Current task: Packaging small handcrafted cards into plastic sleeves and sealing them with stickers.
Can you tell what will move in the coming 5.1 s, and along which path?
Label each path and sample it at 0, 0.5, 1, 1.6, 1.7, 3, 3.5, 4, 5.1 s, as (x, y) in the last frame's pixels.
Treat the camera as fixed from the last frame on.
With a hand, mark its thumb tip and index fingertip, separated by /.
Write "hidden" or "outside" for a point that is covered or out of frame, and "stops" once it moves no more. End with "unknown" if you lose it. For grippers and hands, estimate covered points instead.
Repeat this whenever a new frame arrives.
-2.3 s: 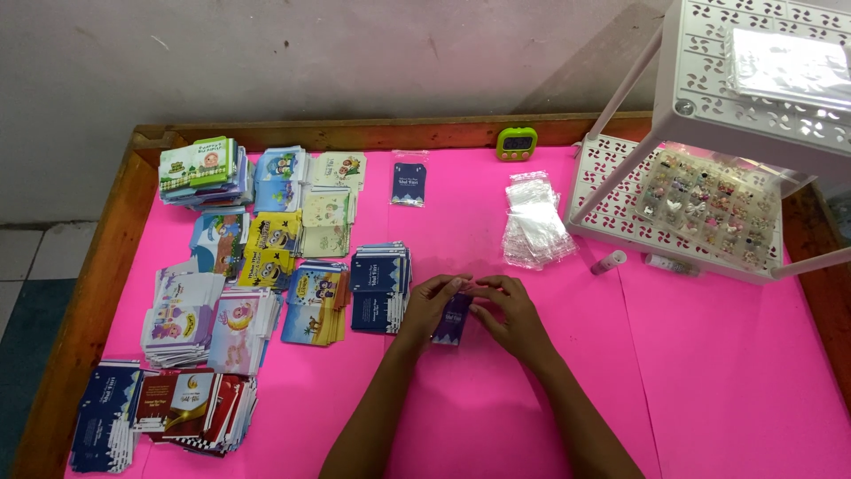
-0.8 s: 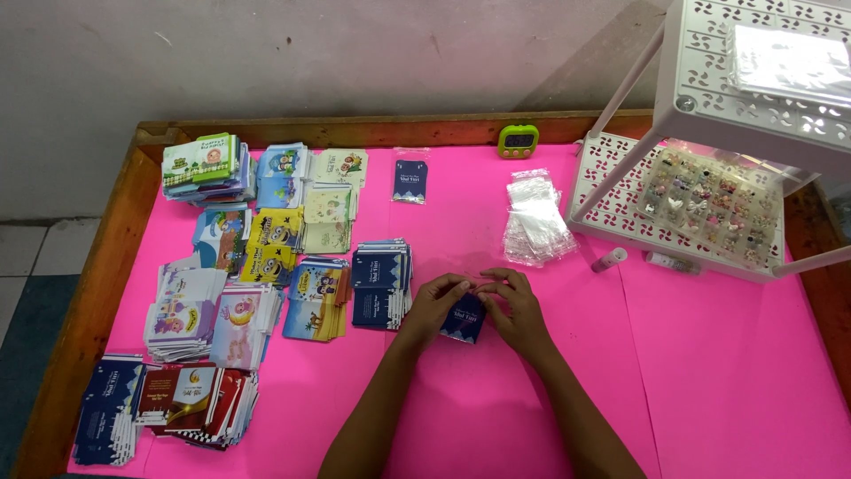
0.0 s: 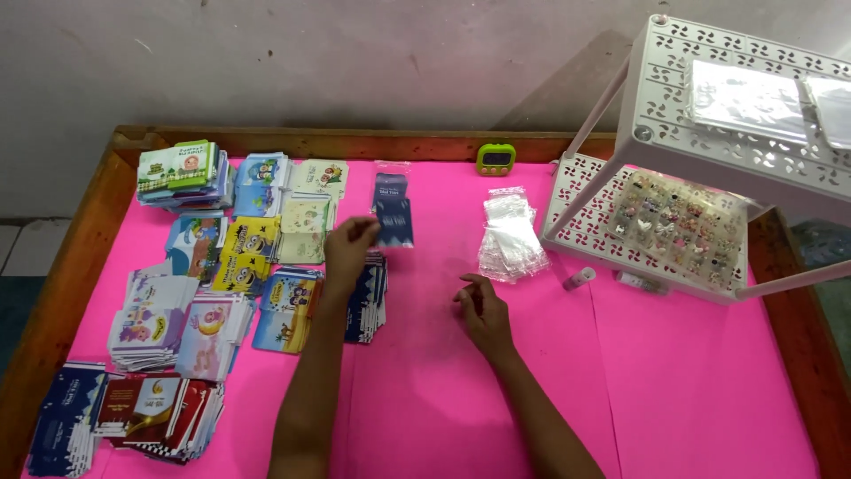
navy card in clear plastic sleeve: (394, 221) (390, 193) stops
navy paper envelope with white inside: (363, 301) (363, 301) (363, 301) (363, 301) (353, 296) (411, 291) (479, 326) stops
small glue stick: (578, 278) (578, 278) (578, 278) (578, 278) (578, 278) (578, 278) (589, 275) (459, 306) (448, 304)
left hand: (379, 228)/(376, 224) (374, 193)/(371, 188) (373, 200)/(363, 199) (360, 283)/(364, 252) (360, 277)/(363, 252) (398, 280)/(401, 277) (438, 332)/(444, 332) (441, 339)/(440, 337) (441, 346)/(436, 345)
right hand: (462, 294)/(460, 281) (462, 293)/(457, 283) (460, 292)/(455, 283) (461, 292)/(455, 284) (461, 293)/(455, 285) (540, 283)/(537, 281) (575, 274)/(582, 272) (447, 313)/(449, 299) (441, 314)/(439, 301)

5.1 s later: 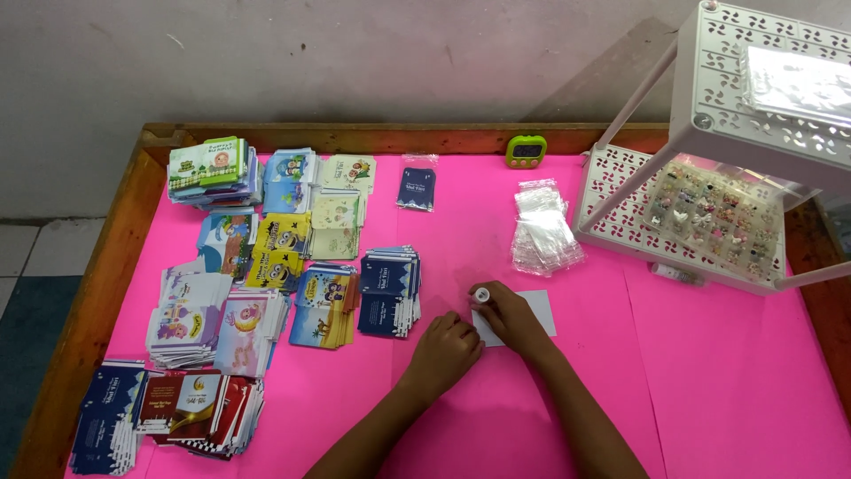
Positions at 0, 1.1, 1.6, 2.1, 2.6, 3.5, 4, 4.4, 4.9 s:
small glue stick: (481, 298) (481, 300) (479, 301) (482, 302) (482, 321) (482, 328) (483, 320) (482, 314) (485, 298)
left hand: (479, 340)/(473, 339) (478, 338)/(474, 338) (475, 335)/(475, 331) (472, 332)/(466, 318) (465, 323)/(471, 314) (470, 340)/(474, 312) (470, 339)/(472, 304) (472, 340)/(469, 300) (474, 342)/(466, 323)
right hand: (478, 308)/(475, 295) (475, 314)/(474, 302) (477, 311)/(473, 300) (479, 312)/(472, 299) (483, 330)/(474, 319) (483, 340)/(475, 328) (483, 330)/(474, 322) (481, 325)/(474, 312) (479, 309)/(475, 296)

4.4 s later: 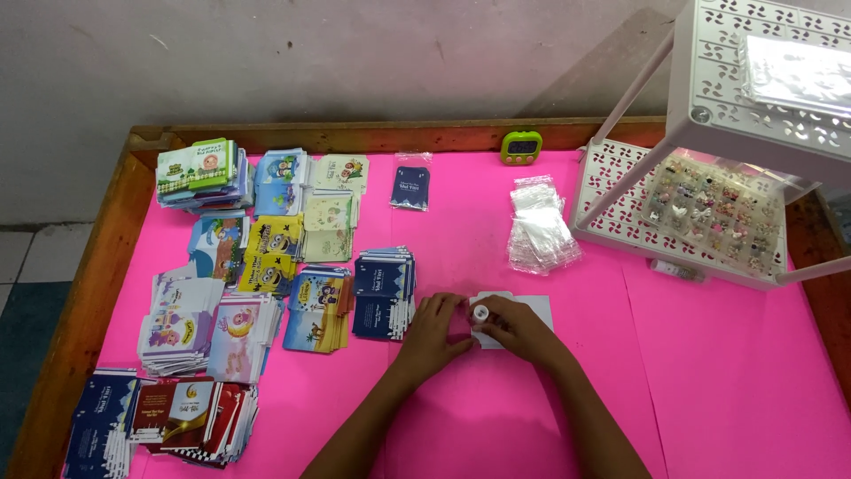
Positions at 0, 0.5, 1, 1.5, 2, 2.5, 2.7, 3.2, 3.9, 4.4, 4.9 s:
small glue stick: (480, 315) (483, 299) (480, 299) (481, 303) (511, 332) (505, 344) (504, 335) (500, 339) (516, 329) (518, 324) (554, 287)
left hand: (471, 341)/(467, 301) (473, 343)/(464, 325) (476, 342)/(470, 325) (474, 335)/(466, 321) (474, 336)/(475, 322) (474, 338)/(474, 326) (476, 337)/(476, 325) (479, 337)/(477, 325) (480, 335)/(476, 324) (480, 335)/(474, 323) (477, 334)/(486, 321)
right hand: (480, 327)/(472, 313) (478, 310)/(473, 297) (476, 309)/(470, 294) (481, 316)/(476, 302) (511, 349)/(505, 334) (507, 358)/(496, 343) (507, 351)/(499, 333) (499, 354)/(494, 337) (514, 344)/(505, 331) (519, 341)/(508, 323) (540, 299)/(544, 284)

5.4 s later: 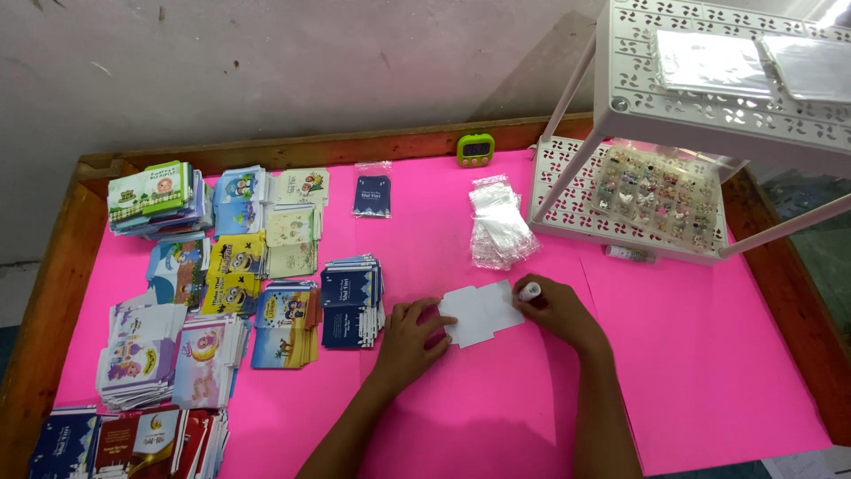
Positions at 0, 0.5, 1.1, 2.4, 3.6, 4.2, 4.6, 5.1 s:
small glue stick: (528, 293) (528, 287) (480, 294) (471, 305) (461, 310) (469, 331) stops
left hand: (449, 336)/(455, 323) (450, 334)/(445, 306) (454, 336)/(445, 302) (466, 339)/(453, 301) (466, 343)/(448, 306) (464, 347)/(449, 307) stops
right hand: (517, 309)/(514, 290) (522, 310)/(518, 290) (465, 312)/(464, 299) (460, 320)/(459, 308) (461, 324)/(453, 305) (471, 342)/(464, 332) (467, 336)/(458, 327) (466, 346)/(462, 335)

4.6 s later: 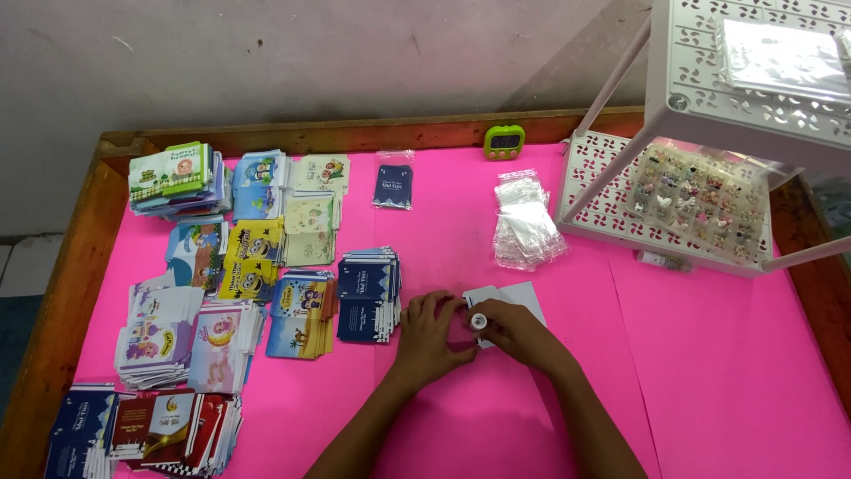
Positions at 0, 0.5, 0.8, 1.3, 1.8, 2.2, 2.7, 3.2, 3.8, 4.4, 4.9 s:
navy paper envelope with white inside: (505, 314) (505, 315) (501, 309) (500, 308) (492, 302) (473, 287) stops
small glue stick: (477, 323) (481, 325) (495, 294) (508, 285) (509, 280) (487, 299) (479, 301) (475, 307) (463, 314) (492, 301) (518, 280)
left hand: (475, 347)/(465, 303) (478, 349)/(466, 303) (476, 346)/(471, 319) (478, 342)/(478, 333) (477, 334)/(472, 326) (460, 322)/(455, 321) (459, 313)/(451, 317) (456, 314)/(446, 320) (448, 321)/(451, 318) (448, 322)/(455, 316) (466, 334)/(470, 312)
right hand: (480, 332)/(471, 322) (479, 342)/(475, 330) (491, 304)/(486, 294) (504, 288)/(499, 277) (506, 289)/(499, 275) (480, 314)/(476, 301) (471, 312)/(472, 299) (476, 320)/(470, 304) (461, 326)/(453, 314) (488, 317)/(484, 302) (510, 288)/(509, 279)

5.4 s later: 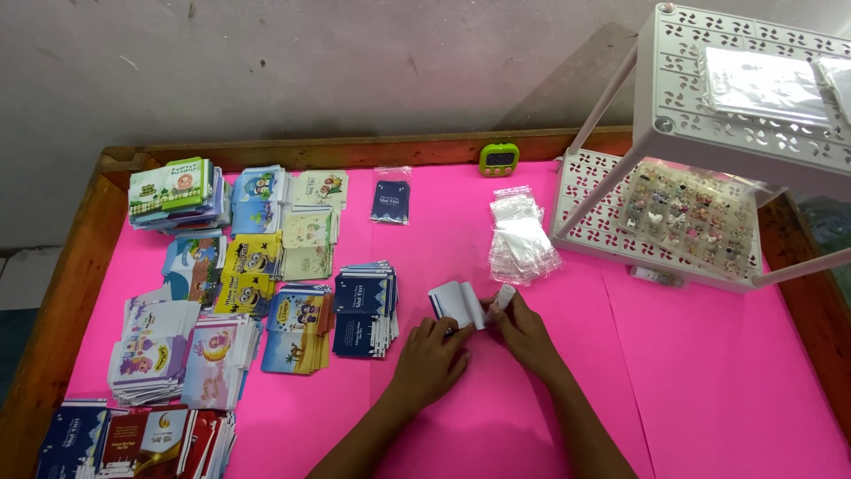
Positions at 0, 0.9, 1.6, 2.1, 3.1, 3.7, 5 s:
small glue stick: (501, 301) (484, 314) (475, 296) (491, 310) (608, 275) (608, 283) (592, 277)
left hand: (466, 352)/(470, 325) (448, 336)/(444, 328) (450, 336)/(443, 332) (451, 336)/(444, 330) (458, 337)/(447, 316) (463, 340)/(452, 317) (463, 344)/(448, 321)
right hand: (495, 307)/(486, 303) (479, 321)/(467, 317) (469, 304)/(459, 292) (486, 314)/(471, 313) (605, 281)/(612, 276) (596, 282)/(602, 280) (486, 322)/(488, 296)

